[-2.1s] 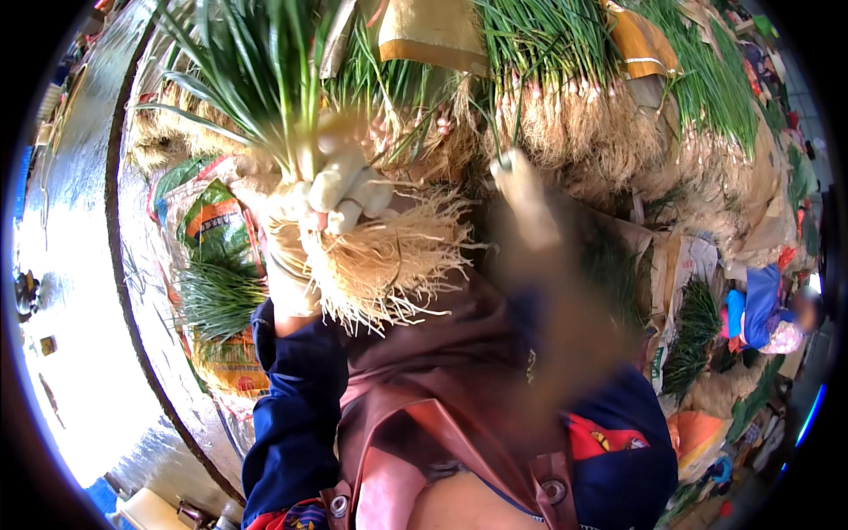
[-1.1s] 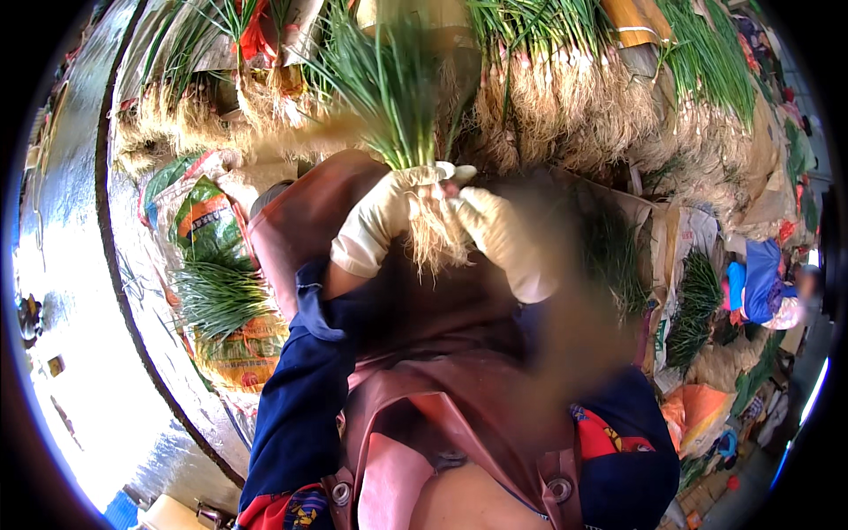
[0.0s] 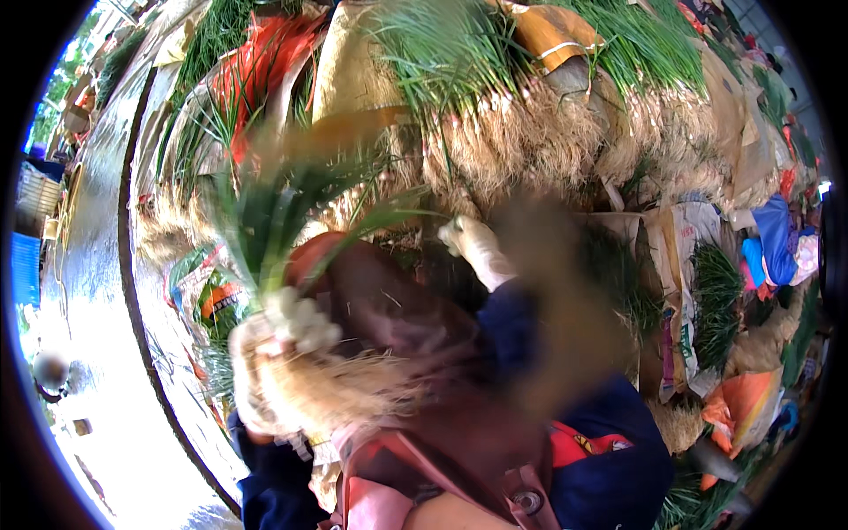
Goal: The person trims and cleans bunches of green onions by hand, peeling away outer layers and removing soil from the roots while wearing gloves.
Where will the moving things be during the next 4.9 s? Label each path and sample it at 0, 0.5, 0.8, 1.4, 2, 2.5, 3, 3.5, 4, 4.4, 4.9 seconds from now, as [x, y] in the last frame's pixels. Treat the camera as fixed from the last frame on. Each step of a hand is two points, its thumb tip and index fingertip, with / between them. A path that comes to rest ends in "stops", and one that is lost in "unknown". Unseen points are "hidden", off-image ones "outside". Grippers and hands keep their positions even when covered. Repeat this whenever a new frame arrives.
bunch of green onions: [276, 276] [344, 118] [402, 165] [409, 167] [400, 175] [396, 169] [405, 173] [401, 178] [399, 169] [406, 167] [399, 170]
left hand: [281, 317]/[293, 303] [351, 141]/[365, 124] [432, 187]/[446, 182] [444, 192]/[446, 187] [421, 200]/[440, 192] [426, 177]/[438, 170] [443, 197]/[444, 193] [434, 199]/[448, 190] [432, 181]/[448, 176] [432, 188]/[444, 181] [433, 187]/[441, 182]
right hand: [448, 229]/[455, 227] [490, 111]/[497, 114] [455, 183]/[464, 183] [469, 145]/[467, 154] [504, 164]/[505, 161] [496, 125]/[507, 126] [432, 175]/[448, 169] [475, 129]/[484, 135] [462, 145]/[465, 146] [521, 86]/[523, 98] [449, 156]/[450, 156]

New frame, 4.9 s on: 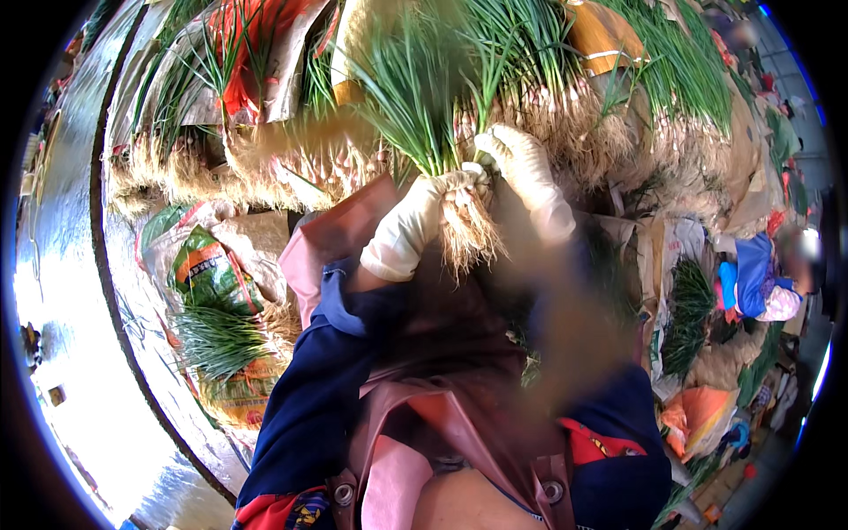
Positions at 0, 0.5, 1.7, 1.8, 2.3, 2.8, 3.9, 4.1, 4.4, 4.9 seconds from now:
bunch of green onions: [433, 148] [431, 150] [416, 157] [428, 153] [434, 157] [425, 151] [423, 154] [427, 154] [401, 151] [424, 147]
left hand: [470, 175]/[479, 171] [467, 180]/[477, 178] [437, 184]/[455, 178] [450, 184]/[469, 176] [460, 186]/[477, 180] [457, 171]/[470, 167] [447, 189]/[454, 183] [447, 194]/[461, 175] [452, 172]/[469, 168] [452, 169]/[474, 169]
right hand: [485, 140]/[485, 139] [488, 148]/[487, 135] [519, 165]/[515, 172] [558, 186]/[557, 193] [519, 153]/[519, 153] [478, 164]/[472, 165] [499, 154]/[495, 159] [563, 172]/[562, 159] [551, 84]/[558, 83] [459, 143]/[459, 147]

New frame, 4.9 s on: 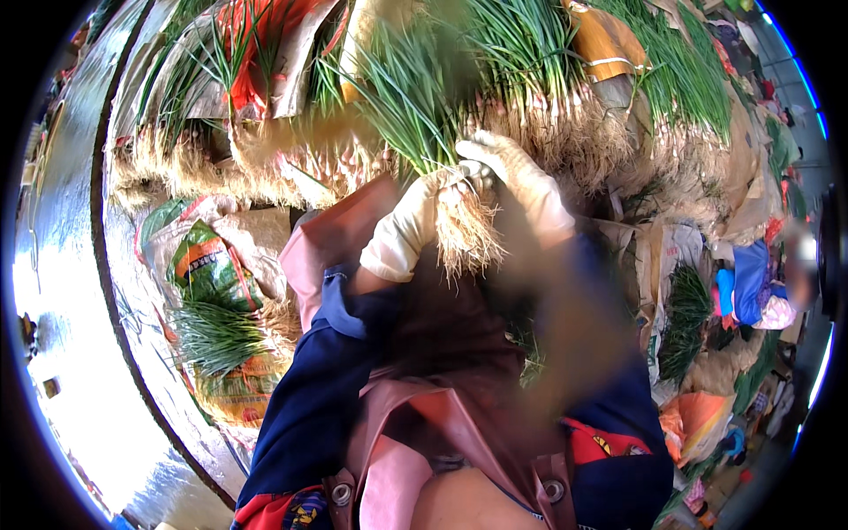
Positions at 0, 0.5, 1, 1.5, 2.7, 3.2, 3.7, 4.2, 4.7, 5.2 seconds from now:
bunch of green onions: [429, 146] [426, 150] [428, 152] [437, 155] [432, 149] [436, 154] [409, 156] [410, 156] [392, 152] [403, 151]
left hand: [457, 167]/[478, 168] [452, 180]/[469, 174] [449, 182]/[468, 176] [449, 179]/[469, 172] [457, 178]/[471, 166] [467, 193]/[480, 179] [436, 186]/[455, 163] [437, 182]/[451, 170] [429, 176]/[443, 152] [438, 177]/[444, 145]
right hand: [463, 142]/[463, 147] [532, 159]/[542, 154] [593, 59]/[583, 56] [479, 193]/[476, 171] [495, 166]/[491, 173] [487, 105]/[503, 97] [554, 172]/[557, 154] [461, 175]/[460, 170] [536, 99]/[537, 100] [565, 69]/[561, 68]

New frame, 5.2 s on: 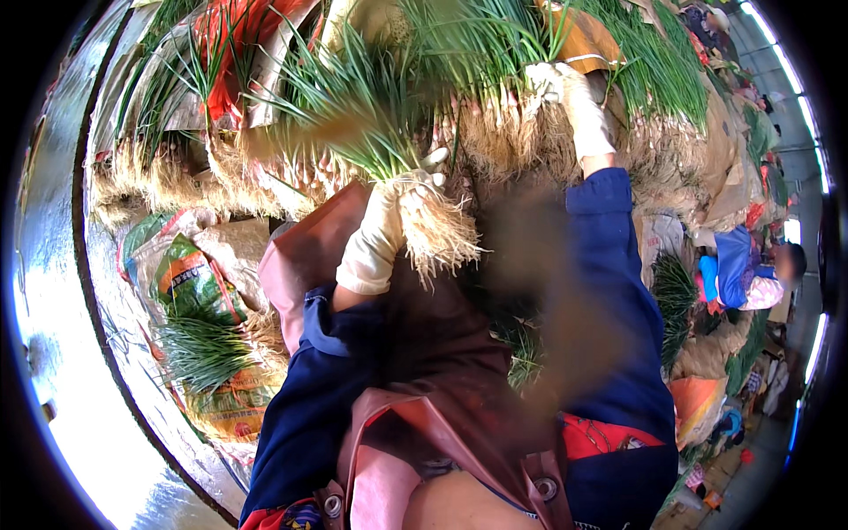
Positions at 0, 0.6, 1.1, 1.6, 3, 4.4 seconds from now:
bunch of green onions: [387, 154] [393, 153] [403, 155] [388, 156] [378, 148] [417, 149]
left hand: [422, 179]/[428, 148] [419, 176]/[431, 144] [431, 177]/[439, 152] [421, 177]/[434, 153] [425, 178]/[434, 157] [434, 182]/[450, 169]
right hand: [547, 70]/[543, 69] [518, 210]/[506, 202] [511, 106]/[521, 105] [512, 101]/[523, 102] [680, 72]/[667, 58] [501, 163]/[492, 168]

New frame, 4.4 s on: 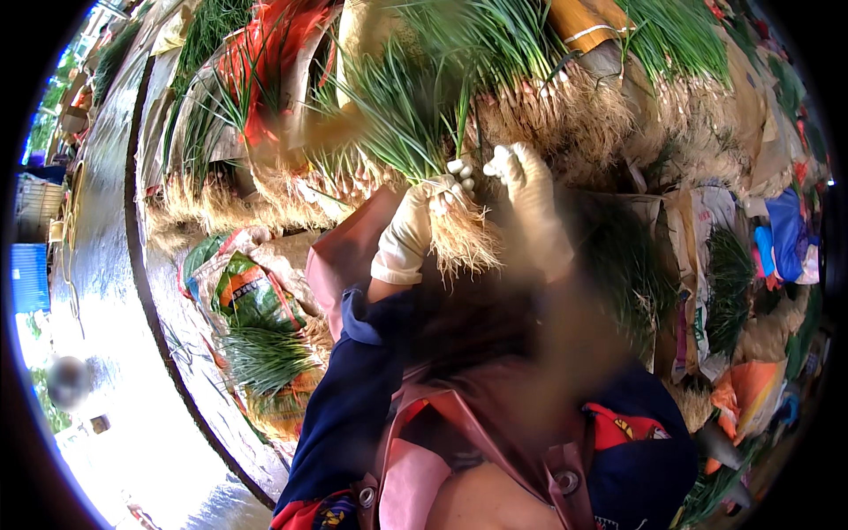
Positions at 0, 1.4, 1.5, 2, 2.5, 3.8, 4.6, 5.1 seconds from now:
bunch of green onions: [421, 154] [394, 169] [392, 177] [410, 174] [387, 169] [420, 169] [428, 162] [425, 181]
left hand: [442, 181]/[457, 166] [432, 205]/[448, 184] [429, 211]/[442, 190] [447, 212]/[458, 198] [400, 188]/[415, 170] [450, 186]/[460, 183] [457, 198]/[470, 188] [442, 208]/[450, 200]
right hand: [502, 151]/[495, 157] [508, 43]/[506, 51] [538, 36]/[541, 44] [452, 104]/[460, 100] [573, 156]/[576, 147] [463, 159]/[459, 163] [479, 138]/[474, 147] [531, 162]/[534, 165]

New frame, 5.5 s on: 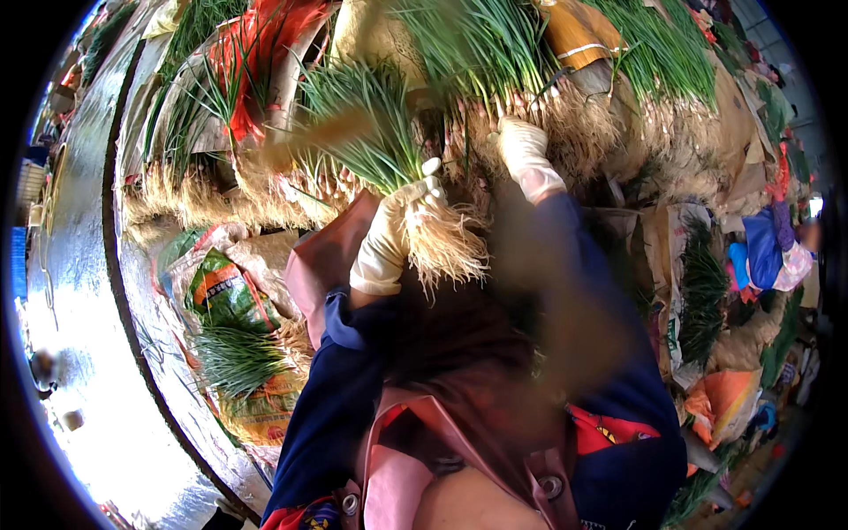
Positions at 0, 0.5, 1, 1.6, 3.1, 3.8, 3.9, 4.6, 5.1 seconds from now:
bunch of green onions: [392, 166] [415, 173] [412, 173] [397, 185] [401, 173] [399, 163] [395, 163] [403, 171] [413, 172]
left hand: [418, 188]/[436, 166] [447, 194]/[463, 190] [433, 205]/[449, 198] [410, 213]/[428, 197] [428, 191]/[445, 177] [413, 186]/[444, 168] [408, 192]/[434, 169] [419, 193]/[436, 167] [442, 198]/[449, 179]
right hand: [498, 137]/[510, 137] [474, 188]/[480, 171] [476, 117]/[470, 131] [524, 192]/[532, 191] [429, 135]/[429, 145] [463, 94]/[477, 95] [457, 94]/[473, 93] [449, 126]/[429, 144] [466, 118]/[444, 126]

